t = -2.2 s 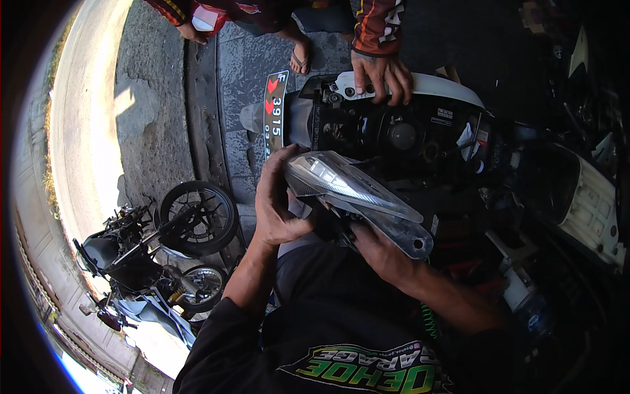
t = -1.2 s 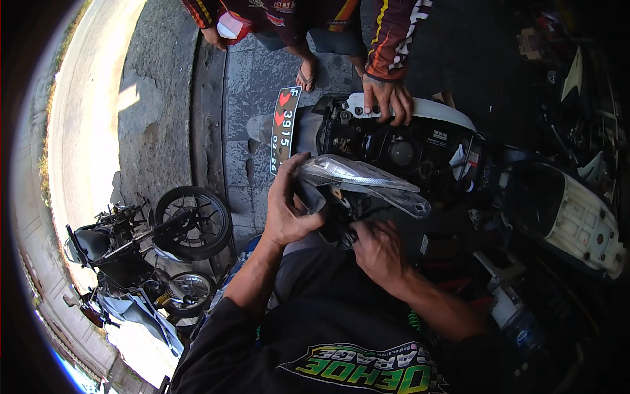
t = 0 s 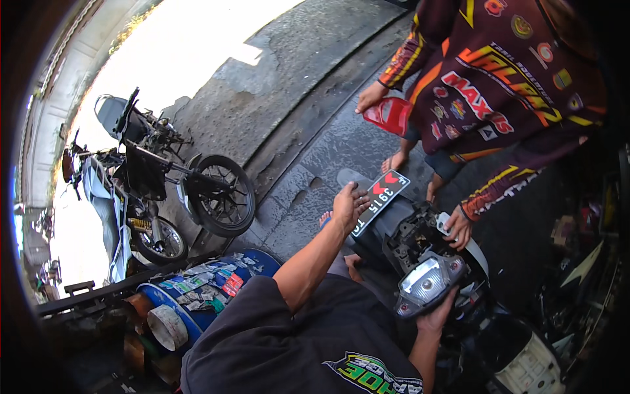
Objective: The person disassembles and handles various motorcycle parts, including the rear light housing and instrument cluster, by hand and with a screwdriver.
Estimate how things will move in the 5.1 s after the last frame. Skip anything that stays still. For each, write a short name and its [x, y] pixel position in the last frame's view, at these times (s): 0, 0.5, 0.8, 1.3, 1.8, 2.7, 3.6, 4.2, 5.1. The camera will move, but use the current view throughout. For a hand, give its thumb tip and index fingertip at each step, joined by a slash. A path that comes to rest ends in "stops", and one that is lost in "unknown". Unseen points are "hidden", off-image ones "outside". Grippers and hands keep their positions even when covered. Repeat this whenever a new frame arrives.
motorcycle tail light housing: [428, 284] [429, 285] [426, 285] [423, 286] [412, 286] [412, 281] [429, 281] [430, 282] [418, 270]
red tail light lens: [388, 115] [388, 115] [365, 181] [362, 186] [357, 223] [372, 258] [381, 233] [356, 256] [356, 281]
left hand: [350, 180]/[358, 185] [311, 160]/[338, 157] [340, 167]/[350, 166] [346, 174]/[351, 170] [359, 223]/[362, 222] [385, 244]/[388, 250] [385, 252]/[387, 245] [354, 209]/[362, 245] [409, 270]/[382, 271]
right hand: [459, 287]/[443, 267] [460, 284]/[443, 266] [457, 284]/[440, 267] [455, 285]/[436, 268] [446, 285]/[425, 267] [447, 272]/[425, 258] [467, 276]/[437, 254] [464, 276]/[443, 258] [450, 262]/[432, 250]

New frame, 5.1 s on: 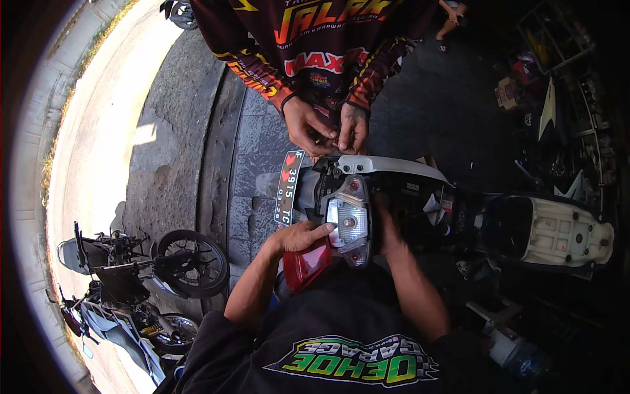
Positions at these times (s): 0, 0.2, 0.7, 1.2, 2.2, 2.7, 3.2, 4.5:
left hand: [336, 228]/[322, 243] [335, 223]/[334, 233] [323, 219]/[333, 219] [326, 215]/[335, 216] [325, 216]/[331, 222] [326, 218]/[336, 221] stops
right hand: [374, 195]/[352, 196] [375, 198]/[351, 199] [372, 190]/[376, 180] [342, 165]/[342, 151] [369, 242]/[366, 226] [371, 245]/[371, 232] stops

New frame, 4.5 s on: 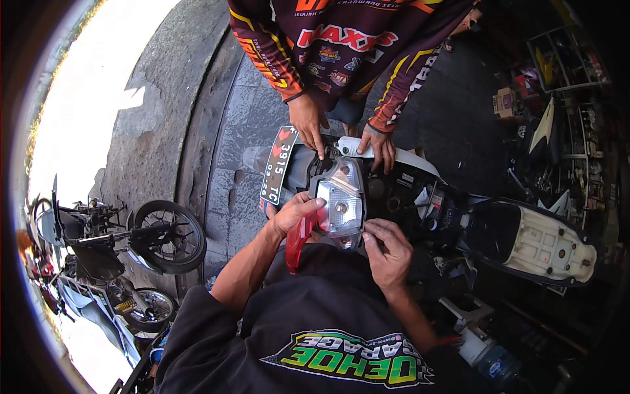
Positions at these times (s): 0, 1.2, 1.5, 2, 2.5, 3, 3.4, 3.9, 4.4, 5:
motorcycle tail light housing: [340, 205] [342, 207] [344, 206] [343, 206] [332, 197] [336, 197] [336, 197] [345, 193] stops
red tail light lens: [299, 240] [300, 239] [301, 241] [299, 241] [294, 233] [307, 237] [305, 235] [336, 196] stops
left hand: [320, 202]/[330, 204] [322, 202]/[331, 208] [325, 203]/[334, 203] [322, 203]/[331, 205] [313, 194]/[325, 201] [320, 192]/[326, 190] [304, 246]/[309, 216] [331, 226]/[337, 163] stops
right hand: [366, 235]/[369, 225] [367, 235]/[369, 227] [373, 231]/[373, 223] [369, 234]/[372, 224] [352, 213]/[354, 202] [367, 191]/[352, 186] [364, 193]/[348, 190] [365, 186]/[346, 182] stops

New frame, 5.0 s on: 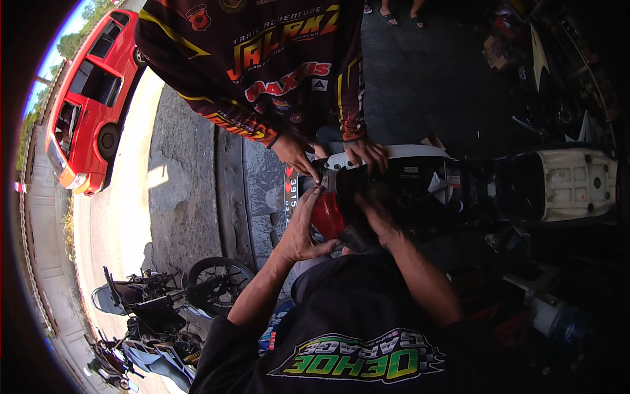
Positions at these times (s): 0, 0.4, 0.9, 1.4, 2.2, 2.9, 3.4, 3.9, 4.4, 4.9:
motorcycle tail light housing: [345, 209] [347, 209] [347, 209] [348, 209] [365, 215] [350, 225] [357, 214] [346, 217] [343, 220] [296, 207]
red tail light lens: [328, 214] [330, 213] [332, 211] [340, 212] [366, 227] [352, 237] [355, 226] [341, 230] [336, 236] [279, 228]
left hand: [334, 242]/[319, 188] [339, 246]/[322, 188] [343, 247]/[323, 185] [315, 201]/[315, 192] [348, 213]/[354, 211] [294, 231]/[288, 232] [337, 213]/[350, 215] [332, 242]/[324, 226] [359, 268]/[316, 231] [303, 226]/[284, 214]
right hand: [358, 193]/[349, 194] [360, 193]/[350, 195] [361, 190]/[351, 191] [371, 195]/[357, 191] [376, 227]/[371, 200] [376, 239]/[371, 213] [351, 233]/[357, 202] [336, 241]/[361, 200] [331, 248]/[368, 210] [306, 229]/[317, 199]

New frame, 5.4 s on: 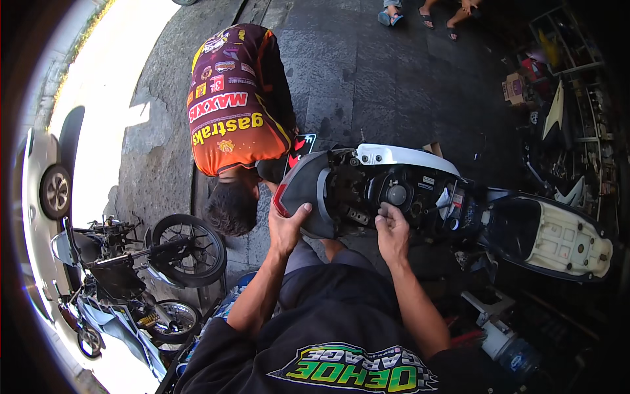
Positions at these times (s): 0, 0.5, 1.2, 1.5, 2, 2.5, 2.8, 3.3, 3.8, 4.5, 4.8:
motorcycle tail light housing: [310, 193] [310, 188] [309, 188] [302, 193] [303, 190] [316, 181] [311, 179] [308, 180] [308, 180] [309, 179] [297, 190]
red tail light lens: [281, 200] [283, 189] [283, 190] [275, 198] [273, 195] [288, 183] [282, 178] [280, 180] [280, 179] [280, 176] [263, 196]
left hand: [308, 204]/[292, 185] [310, 194]/[294, 177] [308, 193]/[293, 178] [296, 202]/[290, 187] [295, 199]/[286, 184] [310, 188]/[303, 175] [302, 184]/[299, 175] [299, 186]/[299, 175] [301, 185]/[299, 173] [299, 183]/[298, 171] [283, 201]/[277, 184]
right hand: [378, 216]/[381, 203] [364, 159]/[361, 145] [374, 186]/[374, 183] [373, 228]/[371, 229] [361, 225]/[348, 225] [358, 224]/[350, 228] [366, 222]/[367, 222] [328, 209]/[332, 194] [332, 189]/[342, 174] [335, 185]/[341, 172] [336, 178]/[341, 164]

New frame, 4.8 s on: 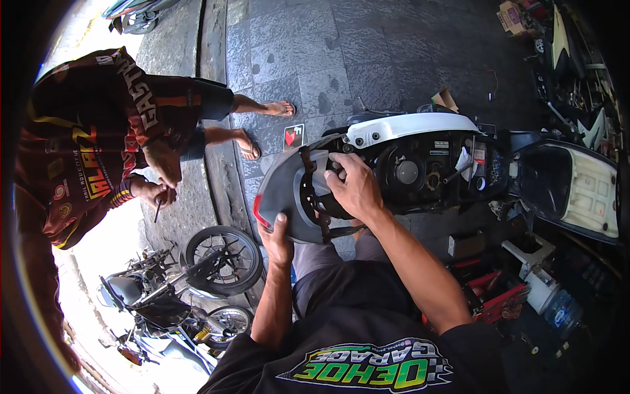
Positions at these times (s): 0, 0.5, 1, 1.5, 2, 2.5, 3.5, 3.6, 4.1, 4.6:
motorcycle tail light housing: [293, 194] [308, 216] [311, 215] [312, 217] [312, 216] [317, 215] [347, 199] [345, 197] stops
left hand: [279, 213]/[272, 192] [280, 218]/[298, 197] [285, 217]/[297, 197] [282, 218]/[299, 197] [284, 217]/[297, 194] [291, 214]/[302, 192] [295, 189]/[326, 178] stops
right hand: [331, 171]/[334, 154] [314, 196]/[320, 173] [320, 190]/[321, 176] [324, 192]/[325, 178] [325, 194]/[322, 177] [332, 193]/[329, 177] [356, 142]/[354, 135] [356, 142]/[353, 135] [356, 145]/[354, 137] [352, 147]/[352, 141]

